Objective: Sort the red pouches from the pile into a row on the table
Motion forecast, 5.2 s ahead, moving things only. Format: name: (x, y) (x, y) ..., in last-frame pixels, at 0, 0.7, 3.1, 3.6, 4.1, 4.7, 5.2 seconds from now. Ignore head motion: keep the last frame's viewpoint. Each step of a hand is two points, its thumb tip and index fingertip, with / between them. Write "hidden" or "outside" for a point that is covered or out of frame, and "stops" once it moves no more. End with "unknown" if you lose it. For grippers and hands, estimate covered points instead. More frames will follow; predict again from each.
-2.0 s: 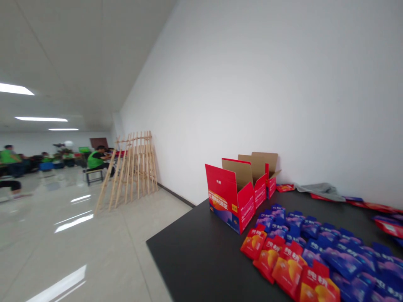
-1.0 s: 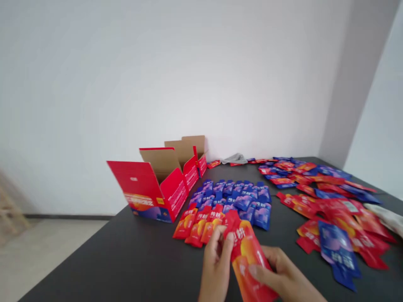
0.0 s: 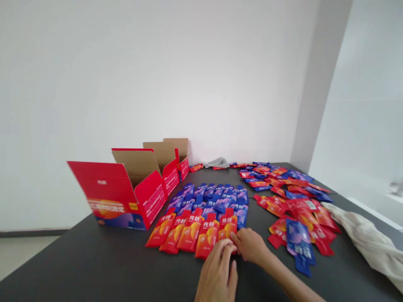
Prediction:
red pouch: hidden (263, 200) (263, 200) (263, 200) (253, 197) (136, 235) (137, 233)
left hand: (230, 266)/(237, 252) (228, 267)/(244, 265) unknown

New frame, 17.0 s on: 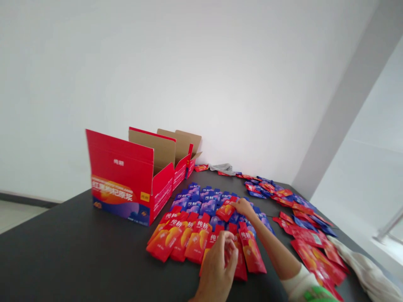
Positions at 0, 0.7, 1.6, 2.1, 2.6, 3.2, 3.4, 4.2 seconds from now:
blue pouch: hidden hidden (256, 193) (267, 188) (252, 212) (252, 220) (248, 217) (249, 217)
right hand: (231, 202)/(235, 207) (231, 201)/(231, 200) (257, 196)/(260, 192) (267, 191)/(264, 193) (252, 206)/(250, 208) (245, 212)/(249, 215) (245, 208)/(248, 213) (226, 201)/(229, 193)

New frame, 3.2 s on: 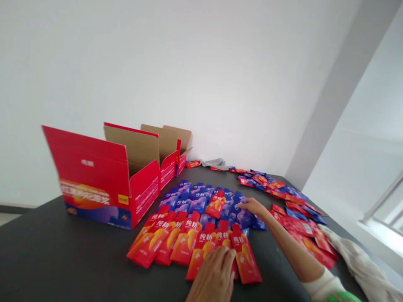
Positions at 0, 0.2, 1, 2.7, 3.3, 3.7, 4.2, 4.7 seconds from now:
red pouch: (216, 204) (216, 204) (215, 205) (235, 233) stops
red pouch: hidden hidden hidden hidden (288, 207) (280, 193) (243, 262) (251, 281)
left hand: (228, 273)/(236, 253) (231, 275)/(235, 253) (236, 276)/(235, 250) (237, 273)/(239, 246) (237, 275)/(240, 248) (235, 258)/(233, 237) (235, 246)/(233, 248) (234, 257)/(228, 281)
right hand: (237, 208)/(242, 211) (237, 204)/(240, 208) (218, 197)/(220, 189) (275, 203)/(277, 202) (281, 209)/(283, 208) (282, 194)/(280, 202) (245, 280)/(234, 282) (240, 261)/(243, 278)

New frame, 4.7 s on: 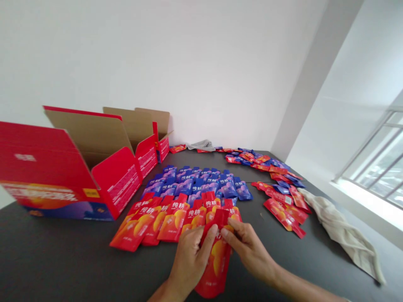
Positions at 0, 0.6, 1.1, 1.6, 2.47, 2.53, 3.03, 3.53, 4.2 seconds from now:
red pouch: (215, 255) (247, 223) (249, 220) stops
red pouch: hidden (280, 197) (280, 197) (280, 197) (279, 182) (274, 187) (220, 246) (218, 264) (260, 209)
left hand: (216, 229)/(212, 250) (226, 246)/(230, 230) (225, 253)/(232, 229) (226, 251)/(232, 229) (223, 240)/(225, 218) (222, 236)/(223, 215) (227, 236)/(226, 246) (221, 229)/(223, 243) (225, 235)/(223, 231)
right hand: (221, 232)/(225, 244) (245, 205)/(249, 214) (249, 202)/(250, 204) (268, 192)/(272, 185) (280, 171)/(279, 180) (276, 174)/(275, 183) (223, 225)/(228, 235) (221, 230)/(226, 245) (258, 203)/(265, 208)

